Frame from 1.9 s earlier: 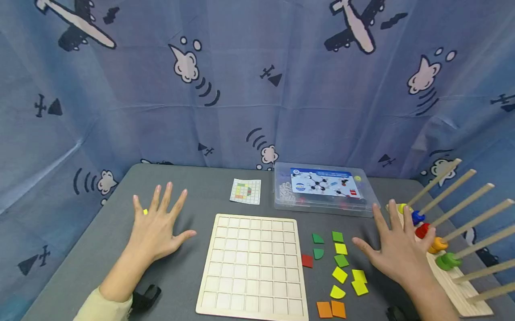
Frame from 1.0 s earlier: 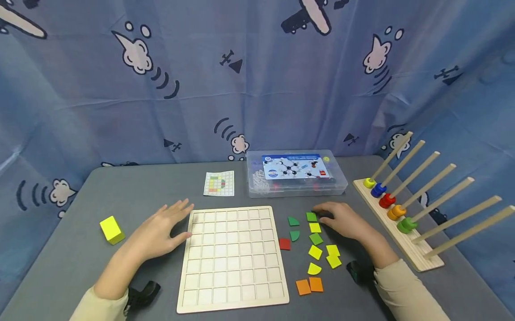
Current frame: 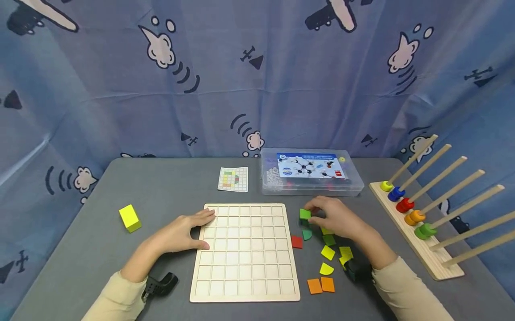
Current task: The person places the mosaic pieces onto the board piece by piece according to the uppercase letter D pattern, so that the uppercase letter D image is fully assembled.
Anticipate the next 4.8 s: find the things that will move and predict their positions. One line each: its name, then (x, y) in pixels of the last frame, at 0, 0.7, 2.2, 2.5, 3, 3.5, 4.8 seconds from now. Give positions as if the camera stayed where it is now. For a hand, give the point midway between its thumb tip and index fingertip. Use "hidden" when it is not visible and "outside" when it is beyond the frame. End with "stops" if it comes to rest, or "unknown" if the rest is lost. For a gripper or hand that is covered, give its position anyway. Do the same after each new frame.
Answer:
light green square tile: (305, 214) (226, 219) (222, 221) stops
light green square tile: (329, 240) (329, 240) (329, 240) (330, 240) (331, 239) (312, 231) (233, 221)
right hand: (314, 215) (237, 219) (333, 233) (338, 240) (339, 241) (320, 231) (242, 223)

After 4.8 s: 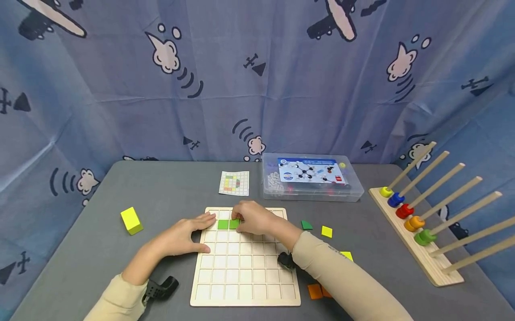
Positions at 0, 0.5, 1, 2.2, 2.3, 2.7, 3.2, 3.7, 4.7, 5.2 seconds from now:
yellow square tile: (327, 231) (327, 231) hidden (325, 230) (324, 229) (298, 228) (254, 225) (246, 224) stops
right hand: (243, 226) (258, 218) (318, 220) (334, 230) (332, 230) (306, 228) (264, 225) (255, 225) (304, 221) (325, 234)

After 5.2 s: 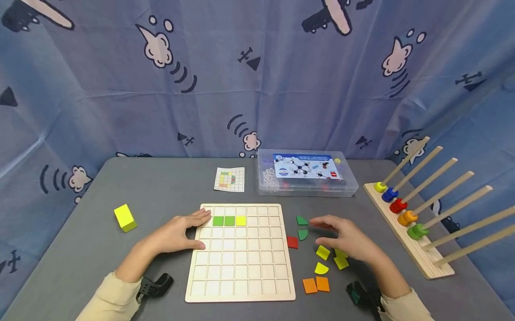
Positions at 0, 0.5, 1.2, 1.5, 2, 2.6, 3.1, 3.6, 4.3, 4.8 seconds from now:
dark green quarter-circle tile: (303, 235) (303, 235) (301, 234) (301, 234) (280, 229) (254, 230) stops
right hand: (320, 230) (310, 237) (309, 234) (309, 230) (287, 224) (260, 225) (257, 228) (263, 227) (301, 239) (301, 243)

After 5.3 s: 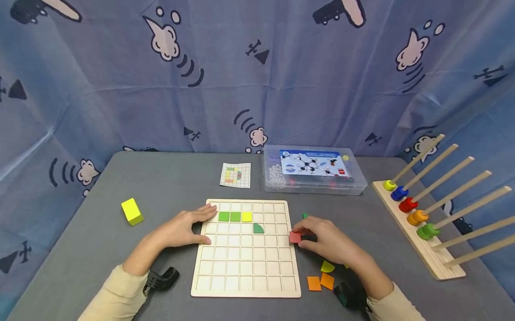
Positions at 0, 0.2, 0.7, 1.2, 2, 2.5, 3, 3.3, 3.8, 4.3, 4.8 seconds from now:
red square tile: (295, 237) (283, 237) (260, 240) stops
dark green quarter-circle tile: (305, 216) (305, 216) (305, 216) (305, 216) (307, 217) (306, 217) (305, 218) (299, 226) (276, 247) (260, 252) (259, 253)
right hand: (303, 238) (291, 238) (268, 240) (270, 238) (315, 215) (313, 217) (311, 219) (306, 226) (281, 247) (265, 253) (264, 253)

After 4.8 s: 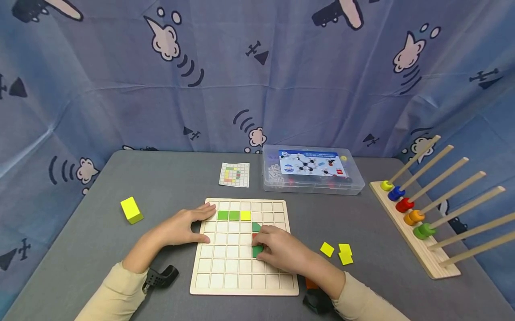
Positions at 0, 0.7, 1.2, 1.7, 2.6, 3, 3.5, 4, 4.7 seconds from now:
yellow quarter-circle tile: hidden hidden (325, 265) (325, 265) (292, 260) (258, 264) (245, 264) stops
right hand: (262, 252) (288, 248) (327, 261) (330, 265) (298, 260) (265, 262) (251, 263) (254, 261) (308, 263)

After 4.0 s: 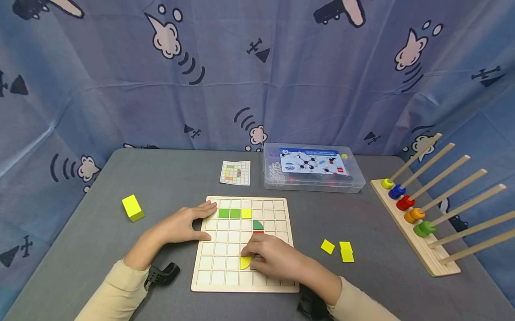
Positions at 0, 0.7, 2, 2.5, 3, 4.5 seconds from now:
orange square tile: (326, 278) (326, 278) (328, 276) (295, 267) (249, 263) (233, 262)
right hand: (255, 258) (309, 260) (336, 279) (304, 269) (260, 263) (282, 261)

